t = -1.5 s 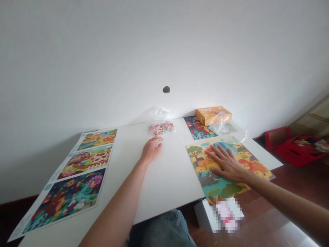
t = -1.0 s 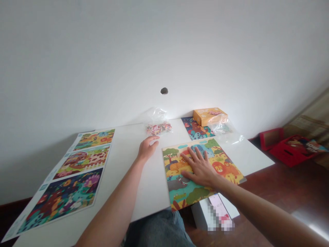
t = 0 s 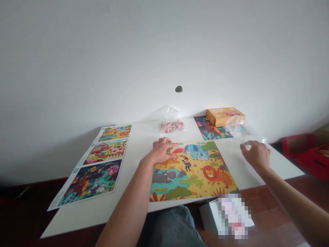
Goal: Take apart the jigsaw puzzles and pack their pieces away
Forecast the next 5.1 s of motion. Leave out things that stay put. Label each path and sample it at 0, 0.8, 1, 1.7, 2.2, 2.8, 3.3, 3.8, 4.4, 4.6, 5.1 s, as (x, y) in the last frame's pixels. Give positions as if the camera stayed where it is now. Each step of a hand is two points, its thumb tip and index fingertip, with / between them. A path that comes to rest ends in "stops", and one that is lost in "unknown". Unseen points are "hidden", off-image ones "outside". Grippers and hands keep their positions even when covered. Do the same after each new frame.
empty clear plastic bag: (244, 132) (169, 123) (171, 123) (176, 129) (170, 128) (177, 123) (182, 125) (169, 130) (149, 123) stops
left hand: (174, 157)/(179, 146) (164, 131)/(165, 130) (167, 131)/(168, 130) (166, 132)/(168, 134) (173, 140)/(169, 142) (170, 139)/(166, 142) (183, 146)/(182, 143) (161, 130)/(161, 130) (138, 128)/(141, 127) stops
right hand: (243, 144)/(244, 143) (192, 135)/(185, 130) (195, 130)/(194, 120) (194, 128)/(193, 128) (182, 148)/(182, 132) (188, 133)/(185, 142) (194, 132)/(189, 119) (186, 141)/(181, 142) (156, 147)/(164, 143) (154, 148)/(163, 143) (159, 143)/(162, 143)

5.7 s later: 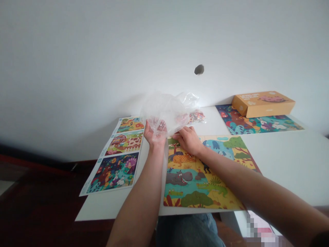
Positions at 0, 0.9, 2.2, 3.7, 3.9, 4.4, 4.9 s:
empty clear plastic bag: (164, 114) (164, 111) hidden (157, 119) stops
stack of safari puzzle pieces: hidden (177, 133) (172, 148) (166, 139) (174, 132) (184, 137) (165, 128)
right hand: (176, 134)/(176, 136) (181, 129)/(181, 130) (167, 148)/(177, 147) (180, 130)/(179, 136) (187, 125)/(184, 131) (195, 121)/(190, 127) (176, 134)/(181, 120)

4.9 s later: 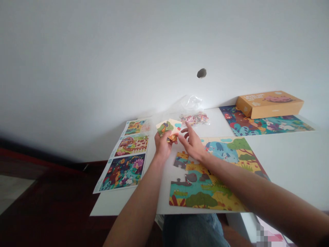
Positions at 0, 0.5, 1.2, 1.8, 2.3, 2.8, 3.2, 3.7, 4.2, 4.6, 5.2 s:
stack of safari puzzle pieces: (169, 130) (170, 133) (172, 133) (179, 134) (180, 135) (186, 134) (186, 134) (187, 135) (190, 136) stops
left hand: (173, 131)/(172, 126) (171, 132)/(167, 123) (173, 133)/(170, 124) (183, 135)/(179, 126) (184, 135)/(180, 127) (191, 136)/(187, 127) (190, 136)/(185, 127) (192, 134)/(189, 127) (195, 138)/(193, 131) (195, 135)/(191, 125) (192, 134)/(188, 128)
right hand: (180, 136)/(185, 122) (174, 146)/(183, 137) (178, 146)/(182, 146) (191, 159)/(196, 138) (191, 159)/(192, 141) (202, 144)/(206, 133) (204, 137)/(205, 135) (203, 139)/(204, 137) (203, 140)/(198, 136) (198, 138)/(198, 132) (200, 164)/(200, 149)

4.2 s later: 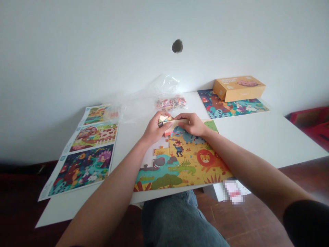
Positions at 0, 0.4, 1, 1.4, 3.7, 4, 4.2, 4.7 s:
stack of safari puzzle pieces: (166, 121) (166, 121) (164, 122) (162, 122) hidden (157, 118) stops
left hand: (171, 124)/(169, 116) (169, 119)/(166, 109) (167, 119)/(163, 113) (167, 120)/(162, 112) unknown
right hand: (179, 125)/(174, 122) (173, 123)/(174, 117) (176, 150)/(177, 135) (175, 140)/(172, 130) unknown

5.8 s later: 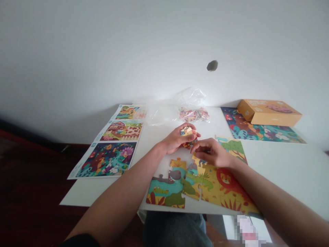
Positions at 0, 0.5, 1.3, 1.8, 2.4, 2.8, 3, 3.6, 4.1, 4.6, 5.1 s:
stack of safari puzzle pieces: (187, 136) (189, 134) (180, 129) (186, 135) (181, 126) (178, 126) (178, 126) (181, 130) (187, 135) (188, 136) (187, 133)
corner puzzle piece with red leaves: (157, 194) (157, 194) (157, 194) (157, 194) (162, 177) (167, 165) stops
left hand: (197, 137)/(195, 131) (194, 137)/(192, 127) (183, 130)/(183, 120) (191, 128)/(191, 127) (184, 125)/(180, 116) (183, 124)/(179, 114) (182, 124)/(179, 115) (186, 127)/(185, 119) (189, 129)/(188, 124) (189, 133)/(192, 129) (185, 132)/(192, 121)
right hand: (195, 155)/(193, 155) (195, 144)/(201, 129) (188, 169)/(184, 153) (193, 142)/(197, 138) (184, 193)/(173, 168) (185, 179)/(179, 151) (187, 175)/(177, 147) (191, 152)/(185, 140) (199, 134)/(200, 144) (206, 135)/(203, 139) (198, 136)/(196, 133)

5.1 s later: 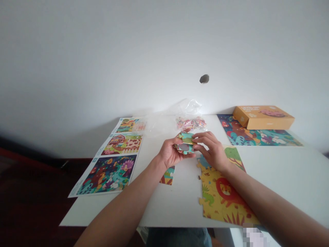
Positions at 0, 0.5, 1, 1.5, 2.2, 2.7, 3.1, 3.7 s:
safari animal jigsaw puzzle: (225, 187) (225, 187) (202, 170) (206, 174) (194, 177) (193, 171) (193, 174) (193, 177)
stack of safari puzzle pieces: (185, 143) (179, 138) (175, 137) (187, 145) (186, 146) (182, 142) (184, 143) (189, 149)
left hand: (182, 142)/(189, 130) (181, 136)/(181, 128) (179, 135)/(175, 127) (190, 143)/(191, 134) (190, 149)/(190, 136) (184, 142)/(184, 132) (190, 143)/(188, 134) (195, 150)/(195, 136)
right hand: (195, 146)/(193, 143) (208, 179)/(205, 149) (185, 162)/(186, 149) (192, 152)/(196, 139) (199, 145)/(203, 139) (207, 136)/(207, 136) (203, 137)/(201, 140) (198, 140)/(194, 133)

